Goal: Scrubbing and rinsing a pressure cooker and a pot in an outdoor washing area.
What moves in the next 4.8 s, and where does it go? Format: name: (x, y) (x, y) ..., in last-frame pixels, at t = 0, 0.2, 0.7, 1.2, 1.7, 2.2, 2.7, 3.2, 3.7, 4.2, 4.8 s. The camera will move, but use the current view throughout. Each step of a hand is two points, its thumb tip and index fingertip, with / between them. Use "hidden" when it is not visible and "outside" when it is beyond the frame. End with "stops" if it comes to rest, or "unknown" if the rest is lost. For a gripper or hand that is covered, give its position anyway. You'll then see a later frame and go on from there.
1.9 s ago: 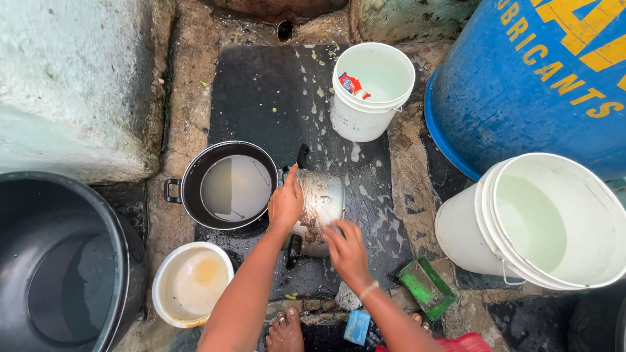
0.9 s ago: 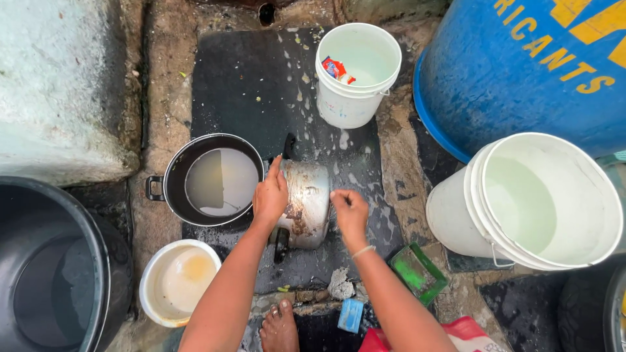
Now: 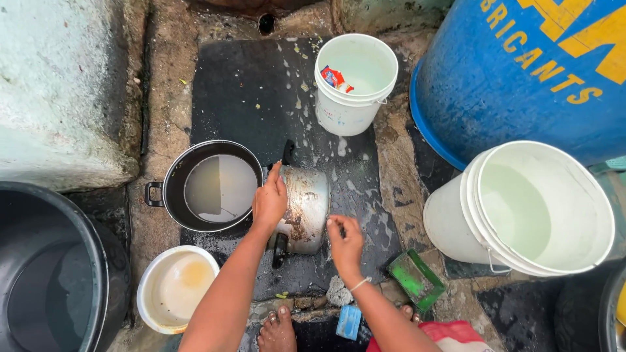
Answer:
small steel wool scrubber: (341, 231) hidden hidden hidden hidden hidden hidden hidden (284, 214) (283, 203) (285, 202)
right hand: (330, 221)/(331, 217) (333, 202)/(335, 199) (328, 221)/(329, 220) (330, 209)/(331, 209) (340, 226)/(341, 226) (301, 236)/(293, 229) (298, 214)/(290, 205) (291, 218)/(288, 210) (293, 230)/(285, 218) (288, 221)/(281, 212) (289, 214)/(283, 210)

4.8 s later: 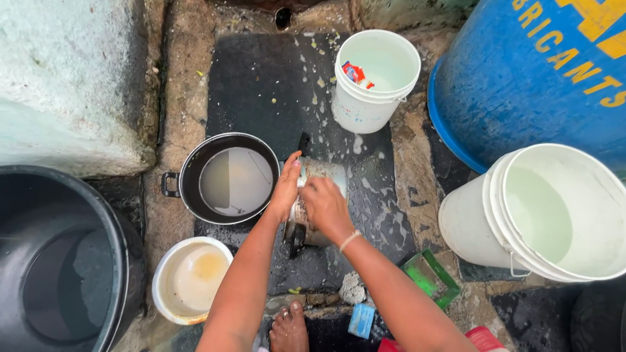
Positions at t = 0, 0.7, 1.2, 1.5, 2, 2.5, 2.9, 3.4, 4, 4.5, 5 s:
small steel wool scrubber: (302, 194) (304, 192) (305, 215) hidden hidden hidden hidden hidden hidden hidden hidden
right hand: (305, 206)/(299, 201) (309, 207)/(304, 200) (316, 223)/(305, 214) (317, 213)/(310, 203) (311, 204)/(304, 197) (311, 210)/(304, 202) (313, 216)/(305, 208) (313, 205)/(307, 201) (319, 214)/(309, 205) (315, 207)/(310, 204) (309, 213)/(309, 211)

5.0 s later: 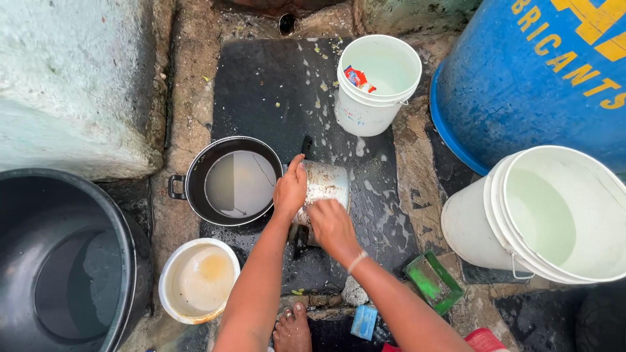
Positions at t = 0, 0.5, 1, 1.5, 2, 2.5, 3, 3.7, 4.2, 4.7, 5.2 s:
small steel wool scrubber: hidden hidden hidden hidden hidden hidden (327, 177) (320, 184) (315, 189) hidden hidden
right hand: (313, 216)/(313, 215) (325, 214)/(318, 211) (325, 215)/(323, 213) (333, 223)/(323, 218) (319, 216)/(320, 216) (329, 184)/(331, 180) (322, 179)/(326, 167) (299, 218)/(300, 217) (307, 189)/(312, 186) (304, 221)/(308, 218) (307, 198)/(310, 193)

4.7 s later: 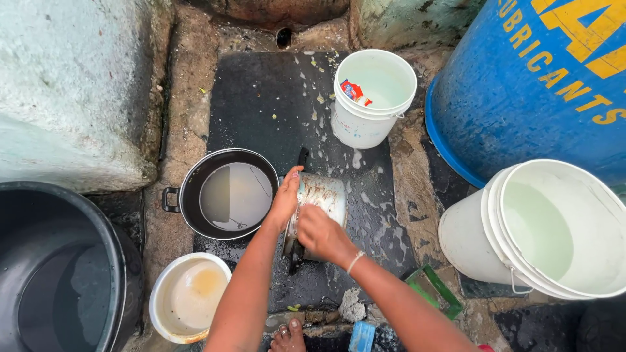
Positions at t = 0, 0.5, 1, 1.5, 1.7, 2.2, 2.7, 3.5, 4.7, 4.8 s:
right hand: (302, 232)/(306, 229) (305, 209)/(308, 204) (301, 222)/(302, 217) (302, 209)/(305, 206) (299, 230)/(303, 226) (301, 209)/(304, 205) (315, 186)/(317, 184) (310, 244)/(305, 223) (310, 236)/(304, 217) (308, 198)/(311, 182)

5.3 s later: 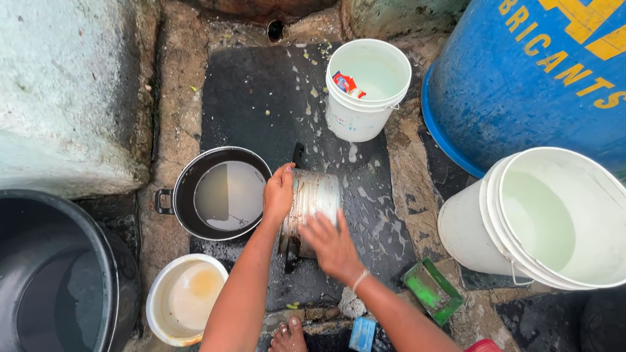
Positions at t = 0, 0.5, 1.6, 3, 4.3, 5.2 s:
left hand: (288, 168)/(292, 165) (288, 166)/(289, 163) (288, 167)/(290, 165) (280, 210)/(286, 230) stops
right hand: (318, 245)/(299, 228) (309, 242)/(304, 223) (308, 200)/(301, 184) (297, 202)/(299, 197) (298, 179)/(301, 179) (292, 223)/(295, 216)

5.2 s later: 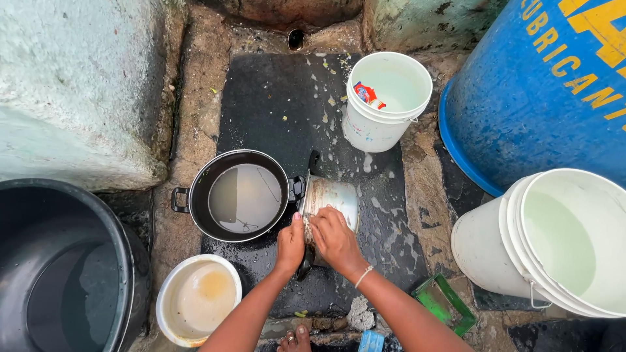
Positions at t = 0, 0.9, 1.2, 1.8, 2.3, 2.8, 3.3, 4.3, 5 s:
small steel wool scrubber: (308, 221) (326, 182) (322, 188) (315, 201) (309, 212) (312, 216) hidden hidden hidden
left hand: (297, 217)/(300, 238) (299, 217)/(298, 238) (298, 217)/(301, 238) (297, 217)/(301, 238) (298, 215)/(298, 238) (298, 216)/(296, 240) (304, 194)/(304, 188) (308, 190)/(311, 174) (306, 190)/(311, 175)
right hand: (310, 227)/(313, 221) (317, 183)/(320, 184) (308, 225)/(311, 222) (312, 225)/(313, 218) (311, 213)/(315, 210) (315, 221)/(315, 215) (318, 213)/(322, 211) (312, 237)/(314, 232) (318, 217)/(322, 211)

